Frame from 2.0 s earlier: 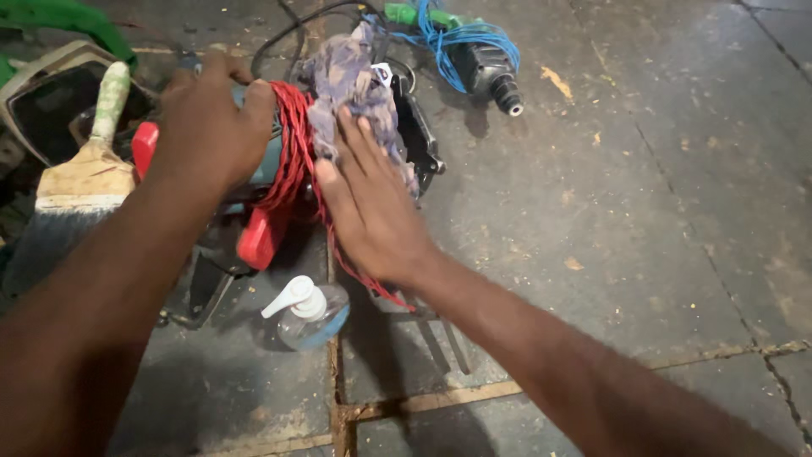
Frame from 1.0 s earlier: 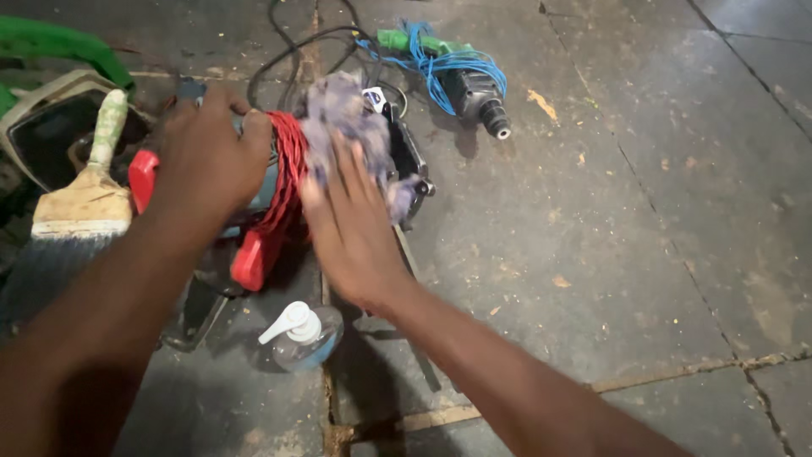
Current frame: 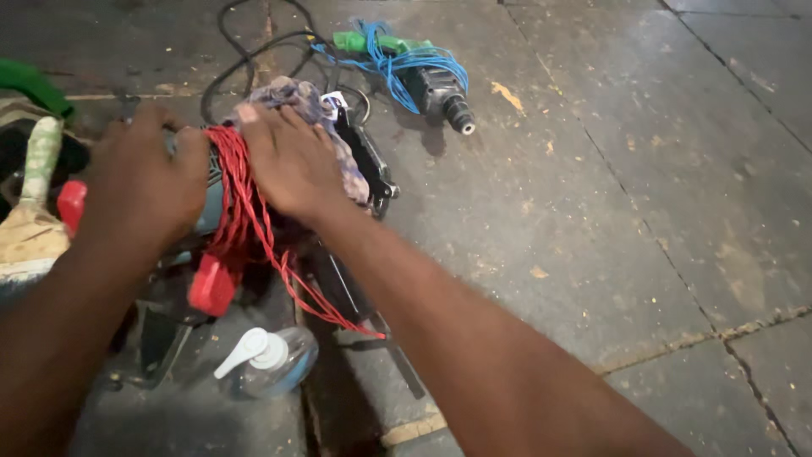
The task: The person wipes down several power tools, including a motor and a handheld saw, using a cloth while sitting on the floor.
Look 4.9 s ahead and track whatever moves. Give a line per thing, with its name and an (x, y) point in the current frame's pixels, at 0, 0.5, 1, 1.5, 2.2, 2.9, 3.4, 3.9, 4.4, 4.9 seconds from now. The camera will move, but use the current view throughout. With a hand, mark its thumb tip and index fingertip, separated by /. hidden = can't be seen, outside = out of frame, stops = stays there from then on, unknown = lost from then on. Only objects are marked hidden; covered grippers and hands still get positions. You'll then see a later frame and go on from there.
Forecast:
purple patterned cloth: (317, 127) (324, 127) (297, 137) (389, 149) (418, 195) (492, 197) (460, 132) (482, 147) (449, 150) (441, 158)
black and teal power router with red cord: (254, 190) (254, 187) (256, 202) (273, 196) (322, 206) (405, 207) (394, 212) (383, 196) (385, 219) (390, 203)
left hand: (192, 132)/(170, 119) (197, 135)/(175, 119) (192, 154)/(166, 126) (191, 153)/(161, 126) (248, 165)/(242, 168) (390, 239)/(369, 202) (395, 240)/(337, 173) (373, 234)/(335, 167) (374, 245)/(340, 180) (378, 238)/(353, 182)
right hand: (250, 118)/(255, 116) (248, 121)/(258, 99) (286, 193)/(278, 157) (477, 170)/(452, 175) (428, 235)/(425, 261) (515, 265)/(523, 271) (425, 170)/(426, 150) (426, 218)/(427, 214) (393, 200)/(395, 174) (382, 192)/(383, 172)

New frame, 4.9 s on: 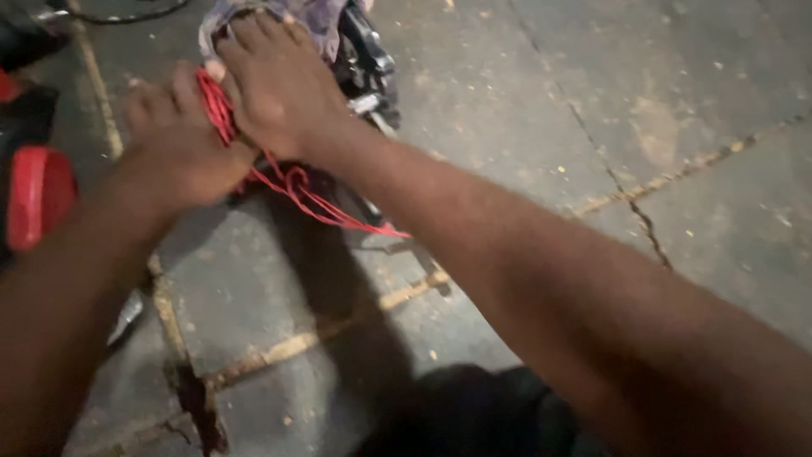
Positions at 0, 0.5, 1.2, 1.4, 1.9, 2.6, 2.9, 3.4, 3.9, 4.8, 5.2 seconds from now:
purple patterned cloth: (298, 15) outside outside (296, 48) outside outside (212, 75) (229, 14) (207, 53) (210, 4) outside
black and teal power router with red cord: (260, 95) (254, 101) (265, 95) (254, 112) (260, 99) (272, 78) (272, 114) (278, 84) (271, 100) (237, 94) (247, 87)
left hand: (252, 143)/(201, 71) (240, 125)/(182, 63) (240, 142)/(171, 57) (237, 138)/(163, 57) (233, 135)/(172, 57) (225, 152)/(185, 74) (197, 147)/(204, 102) (225, 186)/(184, 90) (205, 181)/(185, 79) (215, 150)/(161, 72) (214, 155)/(153, 91)
right hand: (220, 73)/(220, 44) (245, 119)/(226, 60) (211, 46)/(215, 14) (285, 156)/(258, 97) (192, 48)/(211, 41) (106, 42)/(112, 23) (223, 186)/(179, 124) (149, 70)/(159, 54) (197, 132)/(181, 93) (225, 63)/(212, 15) (196, 45)/(197, 10)

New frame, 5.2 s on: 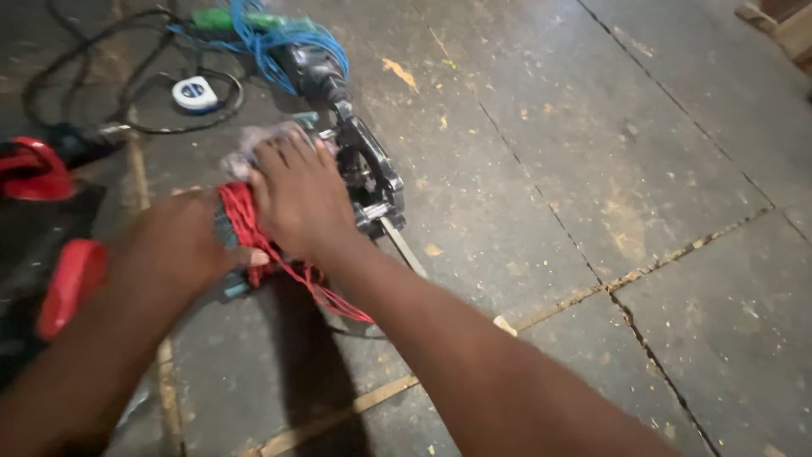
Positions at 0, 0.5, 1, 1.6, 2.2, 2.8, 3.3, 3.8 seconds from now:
purple patterned cloth: (260, 143) (273, 156) (301, 197) (307, 176) (327, 171) (306, 208) (305, 204) (299, 218)
black and teal power router with red cord: (292, 209) (295, 209) (292, 216) (300, 208) (293, 207) (297, 188) (284, 189) (292, 195)
left hand: (258, 266)/(213, 212) (263, 268)/(238, 201) (259, 267)/(233, 203) (272, 259)/(241, 207) (267, 256)/(236, 203) (273, 270)/(218, 167) (258, 267)/(207, 171) (263, 270)/(222, 186)
right hand: (261, 183)/(265, 157) (286, 195)/(278, 155) (300, 241)/(299, 201) (303, 224)/(310, 181) (326, 213)/(325, 185) (311, 242)/(304, 217) (294, 265)/(298, 224) (288, 263)/(299, 237)

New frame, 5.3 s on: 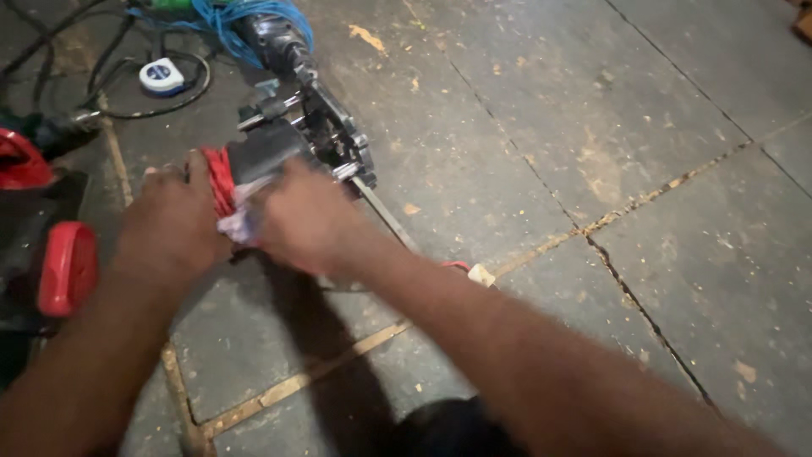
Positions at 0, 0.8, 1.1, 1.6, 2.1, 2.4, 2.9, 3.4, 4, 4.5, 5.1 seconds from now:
purple patterned cloth: (244, 218) (258, 207) (260, 194) (272, 208) (304, 195) (263, 198) (306, 195) (298, 173) (375, 275) (337, 224) (341, 226)
black and teal power router with red cord: (264, 165) (268, 182) (270, 178) (276, 180) (279, 177) (283, 173) (281, 166) (276, 168) (269, 149) (281, 170) (280, 170)
left hand: (234, 239)/(197, 166) (238, 245)/(201, 166) (251, 247)/(202, 181) (258, 250)/(207, 160) (255, 243)/(213, 158) (248, 243)/(214, 161) (251, 240)/(208, 161) (259, 242)/(208, 152) (270, 222)/(261, 156) (307, 257)/(307, 187) (312, 264)/(302, 191)
right hand: (271, 239)/(270, 214) (277, 242)/(275, 228) (256, 231)/(257, 222) (289, 239)/(279, 224) (309, 200)/(315, 198) (278, 238)/(283, 234) (315, 199)/(316, 190) (303, 212)/(301, 193) (390, 281)/(388, 264) (347, 261)/(348, 238) (335, 247)/(350, 220)

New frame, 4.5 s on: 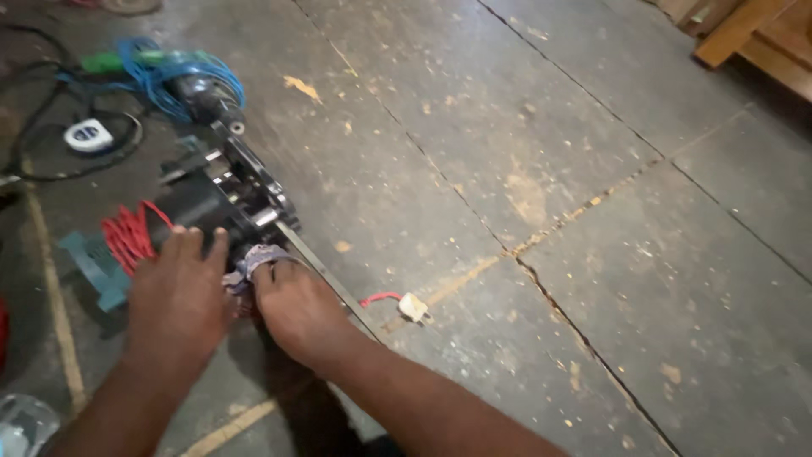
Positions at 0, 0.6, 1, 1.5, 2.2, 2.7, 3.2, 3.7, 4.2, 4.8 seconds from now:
purple patterned cloth: (256, 264) (266, 265) (253, 275) (249, 247) (264, 275) (260, 290) (227, 250) (253, 280) (256, 252) (329, 231)
left hand: (228, 300)/(221, 232) (234, 306)/(219, 236) (224, 297)/(214, 236) (214, 302)/(214, 255) (216, 320)/(219, 247) (218, 319)/(224, 247) (220, 324)/(222, 262) (224, 324)/(223, 249) (229, 322)/(227, 242) (251, 312)/(212, 247)
right hand: (268, 299)/(270, 277) (259, 286)/(275, 259) (265, 279)/(272, 280) (217, 284)/(247, 236) (275, 286)/(286, 276) (279, 296)/(287, 286) (227, 274)/(254, 235) (281, 286)/(286, 285) (257, 275)/(272, 241) (317, 266)/(329, 264)

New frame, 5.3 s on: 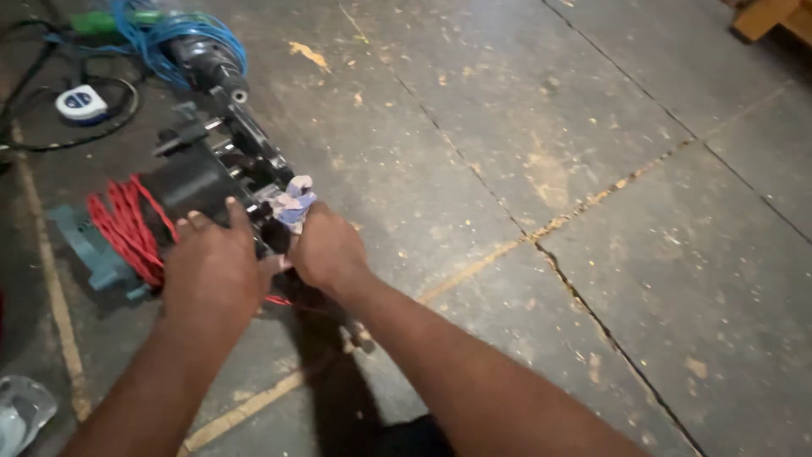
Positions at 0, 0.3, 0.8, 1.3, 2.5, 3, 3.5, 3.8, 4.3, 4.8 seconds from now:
purple patterned cloth: (293, 204) (333, 263) (284, 206) (358, 301) (298, 226) (338, 295) (282, 207) (333, 287) (282, 216) (337, 272)
black and teal power router with red cord: (188, 197) (179, 195) (187, 192) (178, 194) (189, 186) (178, 193) (181, 182) (171, 191) (185, 194) (178, 193)
right hand: (304, 238)/(319, 219) (331, 278)/(336, 263) (302, 233)/(311, 217) (363, 318)/(364, 303) (323, 253)/(332, 240) (359, 308)/(368, 285) (308, 232)/(313, 221) (353, 295)/(358, 279) (308, 234)/(314, 228) (365, 291)/(368, 277)

